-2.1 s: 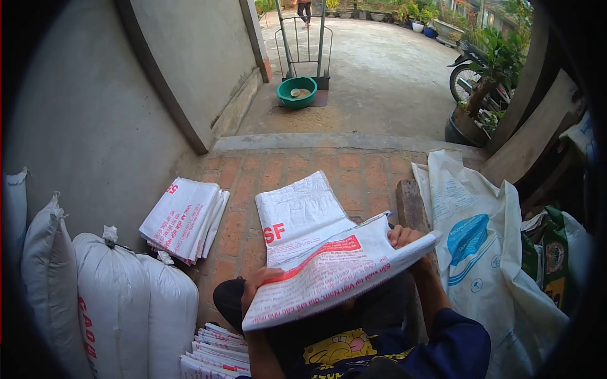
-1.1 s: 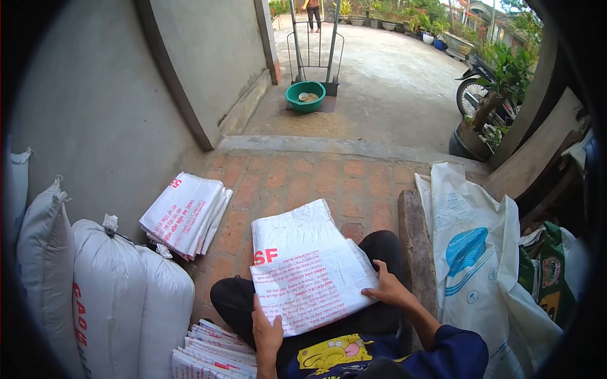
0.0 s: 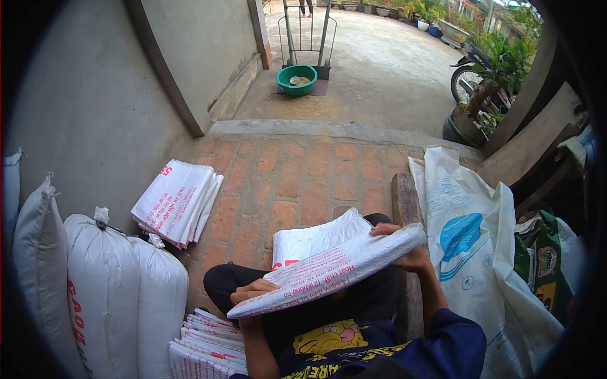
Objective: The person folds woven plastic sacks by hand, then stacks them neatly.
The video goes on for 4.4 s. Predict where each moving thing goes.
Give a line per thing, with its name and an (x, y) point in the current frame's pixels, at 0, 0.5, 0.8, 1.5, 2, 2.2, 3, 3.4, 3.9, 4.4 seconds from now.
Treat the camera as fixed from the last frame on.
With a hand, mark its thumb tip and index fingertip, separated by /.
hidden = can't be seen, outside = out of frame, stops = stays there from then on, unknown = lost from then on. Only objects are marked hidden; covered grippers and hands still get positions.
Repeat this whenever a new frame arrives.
white woven sack with red print: (325, 265) (320, 243) (334, 264) (257, 197) (167, 197) stops
white woven sack with red print: (201, 364) (201, 364) (201, 364) (201, 364) (201, 364) (201, 364) (201, 364) (201, 364) (201, 364) outside
left hand: (267, 302)/(273, 293) (283, 282)/(277, 275) (292, 295)/(282, 293) (219, 205)/(206, 193) (160, 227)/(157, 224) (164, 227)/(155, 225) (180, 229)/(166, 233) (222, 270)/(212, 265) (201, 356)/(177, 353) (191, 362)/(170, 359)
right hand: (391, 257)/(385, 231) (379, 248)/(378, 239) (377, 268)/(392, 255) (361, 209)/(356, 204) (354, 212)/(348, 207) (353, 211)/(349, 207) (353, 213)/(349, 208) (347, 212)/(344, 208) (353, 212)/(353, 211) (350, 208)/(352, 207)

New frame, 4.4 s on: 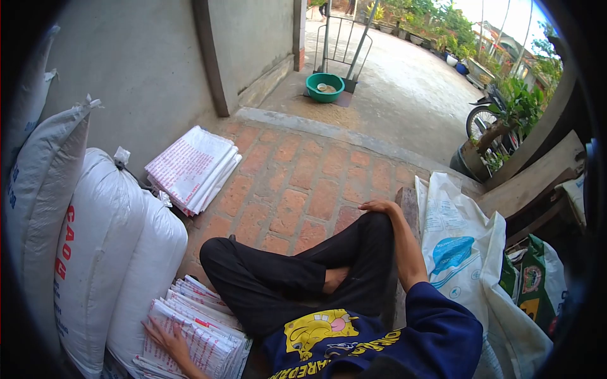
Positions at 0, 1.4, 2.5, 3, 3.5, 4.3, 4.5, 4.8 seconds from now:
white woven sack with red print: (182, 343) (333, 231) (330, 245) (341, 84) (333, 122) (332, 83) (348, 83) (325, 165)
left hand: (170, 326)/(149, 317) (316, 274)/(321, 264) (297, 187)/(305, 204) (227, 41)/(236, 39) (195, 157)/(203, 146) (171, 72)/(184, 56) (163, 127)/(173, 104) (208, 226)/(212, 218)
right hand: (357, 208)/(357, 209) (361, 191)/(342, 193) (343, 207)/(331, 209) (449, 83)/(440, 72) (438, 178)/(431, 172) (451, 79)/(444, 65) (472, 135)/(467, 113) (418, 229)/(426, 241)

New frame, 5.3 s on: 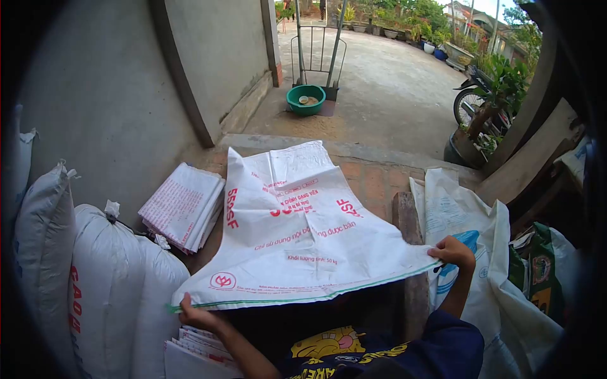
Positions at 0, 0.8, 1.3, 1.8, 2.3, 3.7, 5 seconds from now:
white woven sack with red print: (299, 226) (287, 240) (296, 227) (305, 228) (323, 231) (345, 262) (346, 274)
left hand: (183, 295)/(189, 290) (184, 278)/(189, 271) (190, 281)/(191, 276) (195, 263)/(202, 252) (352, 239)/(352, 230) (300, 320)/(312, 299) (309, 297)/(309, 287)
right hand: (429, 252)/(436, 259) (349, 215)/(364, 225) (372, 182)/(373, 169) (322, 284)/(313, 268) (306, 346)/(302, 327) (378, 281)/(371, 264) (405, 265)/(399, 260)

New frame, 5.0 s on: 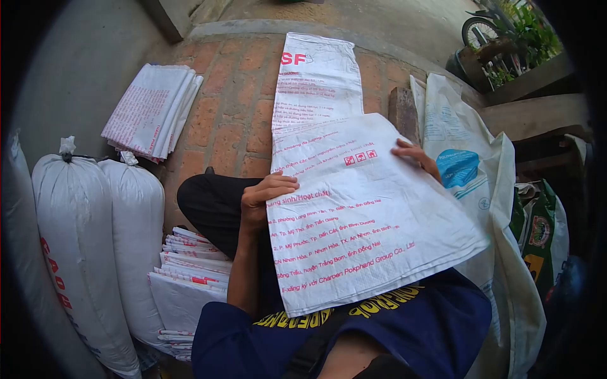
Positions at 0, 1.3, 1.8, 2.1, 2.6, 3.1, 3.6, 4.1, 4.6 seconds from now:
white woven sack with red print: (341, 175) (312, 163) (331, 180) (318, 167) (311, 154) (317, 180) (315, 197) (307, 179) (238, 80)
left hand: (294, 204)/(294, 190) (269, 228)/(262, 221) (294, 236)/(297, 216) (256, 203)/(265, 198) (280, 217)/(260, 199) (275, 226)/(256, 208) (268, 229)/(264, 213) (270, 202)/(247, 189) (174, 110)/(169, 102)
right hand: (412, 173)/(405, 166) (391, 199)/(384, 191) (425, 186)/(426, 170) (387, 175)/(389, 164) (367, 199)/(361, 167) (410, 169)/(411, 171) (373, 182)/(380, 148) (361, 185)/(371, 166) (360, 102)/(356, 86)

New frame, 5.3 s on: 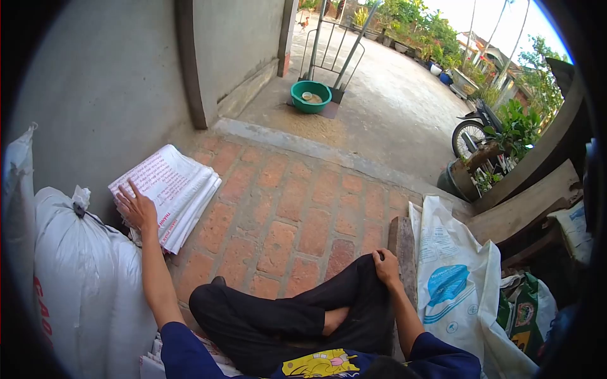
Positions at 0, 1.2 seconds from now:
left hand: (138, 198)/(126, 186) (204, 252)/(194, 243)
right hand: (376, 252)/(378, 251) (352, 259)/(355, 255)

